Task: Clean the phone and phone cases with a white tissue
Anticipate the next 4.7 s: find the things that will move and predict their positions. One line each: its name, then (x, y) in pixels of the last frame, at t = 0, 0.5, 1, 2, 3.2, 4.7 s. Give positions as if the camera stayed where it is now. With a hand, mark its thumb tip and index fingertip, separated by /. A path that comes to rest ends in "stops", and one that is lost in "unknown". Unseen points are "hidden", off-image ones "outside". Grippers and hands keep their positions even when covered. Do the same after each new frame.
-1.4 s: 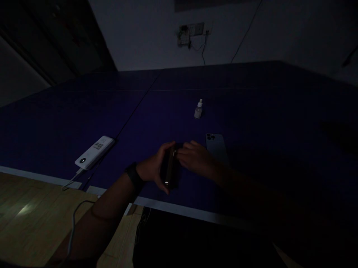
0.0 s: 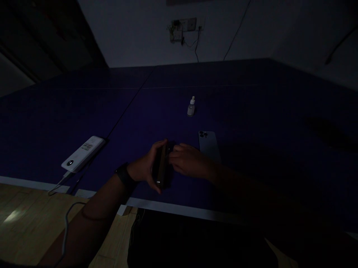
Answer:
right hand: (172, 163)/(170, 164) (174, 162)/(170, 164) (173, 156)/(170, 159) (171, 169)/(170, 172) (170, 169)/(170, 171) (168, 184)/(168, 186)

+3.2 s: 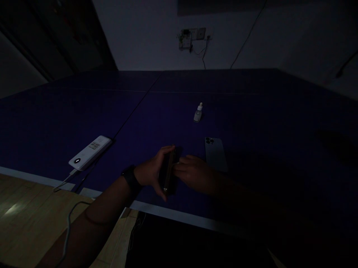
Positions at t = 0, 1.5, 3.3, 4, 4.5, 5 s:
dark translucent phone case: (169, 171) (169, 174) hidden (173, 162) stops
right hand: (175, 174)/(175, 176) (173, 189)/(172, 191) (179, 171)/(177, 174) (178, 172)/(175, 174) (176, 182)/(175, 184) (176, 181)/(174, 183)

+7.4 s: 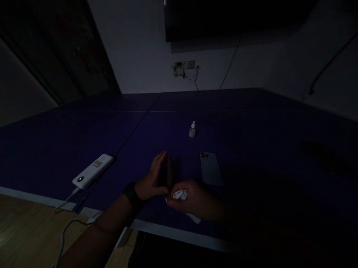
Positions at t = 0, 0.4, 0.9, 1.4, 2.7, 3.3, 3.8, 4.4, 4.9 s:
dark translucent phone case: (169, 176) (168, 183) (167, 185) stops
white tissue: (181, 197) (182, 199) (179, 201) (177, 195) (177, 201) (177, 199) (178, 203) (178, 215) (180, 186)
left hand: (167, 198)/(166, 154) (167, 221)/(175, 170) (167, 222)/(175, 170) (166, 225)/(176, 172) (166, 224)/(176, 172) (165, 223)/(175, 172) (165, 224)/(175, 172) (165, 224)/(175, 173) (165, 224)/(172, 162)
right hand: (166, 205)/(170, 203) (172, 207)/(171, 199) (177, 197)/(172, 201) (174, 194)/(170, 197) (174, 197)/(171, 200) (175, 195)/(170, 199) (177, 198)/(172, 201) (178, 206)/(172, 210) (182, 183)/(171, 184)

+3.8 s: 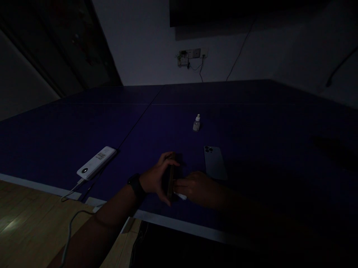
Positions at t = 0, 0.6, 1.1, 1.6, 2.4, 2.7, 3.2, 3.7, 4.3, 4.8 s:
dark translucent phone case: (171, 181) (171, 182) (172, 180) (171, 180) (171, 180) (171, 180) (172, 180) (171, 174) (168, 165) (168, 165)
white tissue: (181, 196) (181, 207) (184, 180) (181, 181) (180, 184) (180, 187) (181, 192) (184, 192) (183, 183) (181, 190)
left hand: (169, 216)/(179, 166) (168, 216)/(178, 167) (168, 216)/(176, 156) (166, 217)/(176, 157) (166, 216)/(175, 157) (166, 216)/(176, 157) (167, 215)/(175, 157) (173, 196)/(177, 157) (171, 193)/(175, 160) (171, 190)/(175, 161)
right hand: (181, 191)/(175, 194) (181, 199)/(175, 202) (185, 176)/(174, 178) (181, 178)/(175, 180) (181, 178)/(174, 181) (181, 181)/(174, 184) (182, 186)/(174, 189) (174, 189)/(173, 189) (183, 181)/(173, 176) (179, 183)/(174, 185)

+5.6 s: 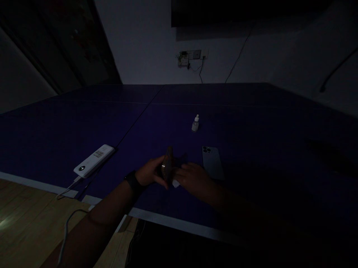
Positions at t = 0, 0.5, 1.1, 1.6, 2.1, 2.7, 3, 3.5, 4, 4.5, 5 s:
dark translucent phone case: (167, 165) (167, 166) (169, 166) (168, 165) (167, 159) (164, 165) (164, 172) (166, 174) stops
white tissue: (176, 183) (177, 183) (177, 190) (178, 189) (178, 189) (177, 196) (178, 196) (176, 189) (175, 187) (177, 199) (177, 180)
left hand: (167, 193)/(174, 160) (168, 193)/(174, 161) (168, 194)/(174, 162) (168, 193)/(174, 162) (166, 184)/(173, 162) (163, 182)/(161, 144) (166, 204)/(170, 151) (165, 206)/(174, 154) stops
right hand: (177, 180)/(172, 181) (178, 181)/(171, 181) (178, 184)/(170, 186) (180, 184)/(170, 186) (176, 190)/(171, 185) (174, 196)/(168, 195) (178, 197)/(168, 195) (175, 186)/(169, 188) (175, 184)/(169, 186) (177, 193)/(169, 196) (177, 176)/(170, 176)

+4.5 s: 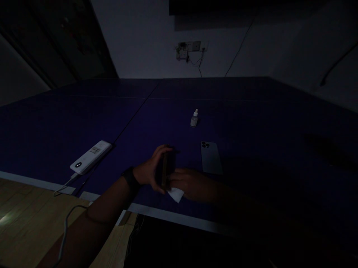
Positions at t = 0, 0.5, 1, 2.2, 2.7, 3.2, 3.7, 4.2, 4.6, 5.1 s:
dark translucent phone case: (164, 170) (164, 170) (164, 171) (165, 171) (165, 170) (164, 169) (163, 163) (168, 160) (166, 158) (164, 158)
white tissue: (176, 194) (175, 175) (173, 177) (173, 195) (173, 171) (174, 185) (178, 178) (184, 168) (173, 172) (172, 180)
right hand: (175, 188)/(168, 191) (175, 171)/(168, 171) (172, 172)/(169, 174) (173, 187)/(165, 192) (174, 166)/(170, 167) (175, 182)/(169, 180) (168, 180)/(169, 178) (178, 163)/(176, 163) (172, 167)/(168, 167) (173, 174)/(167, 176)

